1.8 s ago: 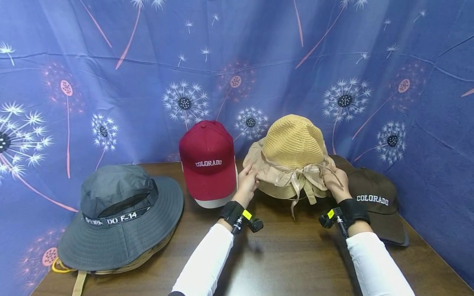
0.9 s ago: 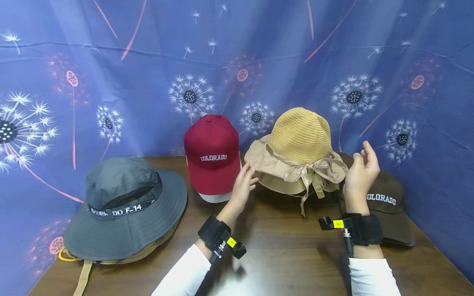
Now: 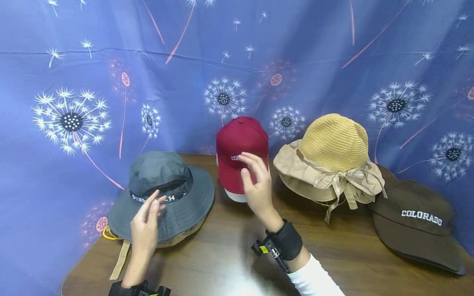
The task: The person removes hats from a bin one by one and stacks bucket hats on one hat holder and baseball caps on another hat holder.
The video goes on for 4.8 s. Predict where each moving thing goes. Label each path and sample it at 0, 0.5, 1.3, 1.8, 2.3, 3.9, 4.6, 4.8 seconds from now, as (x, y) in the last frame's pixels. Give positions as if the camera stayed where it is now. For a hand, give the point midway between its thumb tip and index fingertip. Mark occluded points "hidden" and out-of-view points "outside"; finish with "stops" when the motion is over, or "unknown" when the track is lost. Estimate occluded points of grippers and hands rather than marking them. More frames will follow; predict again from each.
gray bucket hat with lettered band: (161, 194) (160, 195) (161, 195) (160, 190) (157, 186) (149, 176) (139, 160) (158, 179)
left hand: (160, 197) (113, 221) (112, 231) (111, 229) (111, 222) (90, 210) (118, 219) unknown
right hand: (245, 163) (204, 191) (217, 199) (217, 195) (210, 189) (229, 154) (229, 153) (237, 151)

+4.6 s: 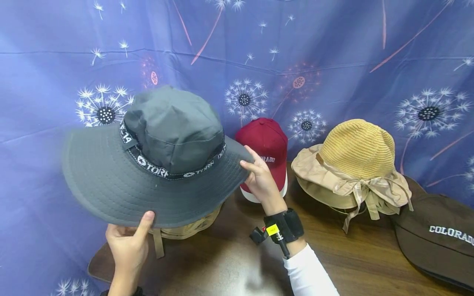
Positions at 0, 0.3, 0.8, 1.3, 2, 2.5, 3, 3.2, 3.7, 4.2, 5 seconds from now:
gray bucket hat with lettered band: (164, 155) (180, 173) (173, 187) (174, 199) (139, 142) (231, 145) (284, 148) (286, 146) (283, 132) (280, 133) (287, 146)
right hand: (248, 153) (256, 151) (257, 149) (257, 147) (240, 149) (319, 127) (363, 134) (366, 137) stops

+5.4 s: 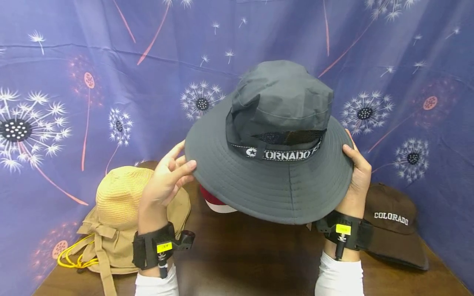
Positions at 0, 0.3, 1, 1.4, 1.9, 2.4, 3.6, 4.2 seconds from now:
gray bucket hat with lettered band: (274, 141) (295, 138) (330, 135) (332, 138) (329, 142) (323, 145) (311, 154) (311, 157)
left hand: (196, 150) (218, 145) (253, 141) (263, 142) (273, 149) (270, 154) (266, 164) (268, 168)
right hand: (352, 137) (376, 139) (407, 140) (406, 144) (397, 148) (387, 152) (372, 163) (366, 169)

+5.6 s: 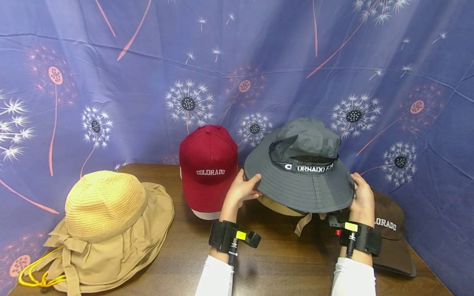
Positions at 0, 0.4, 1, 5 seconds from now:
left hand: (259, 172) (255, 170) (256, 170) (140, 271)
right hand: (361, 173) (370, 171) (370, 151) (156, 209)

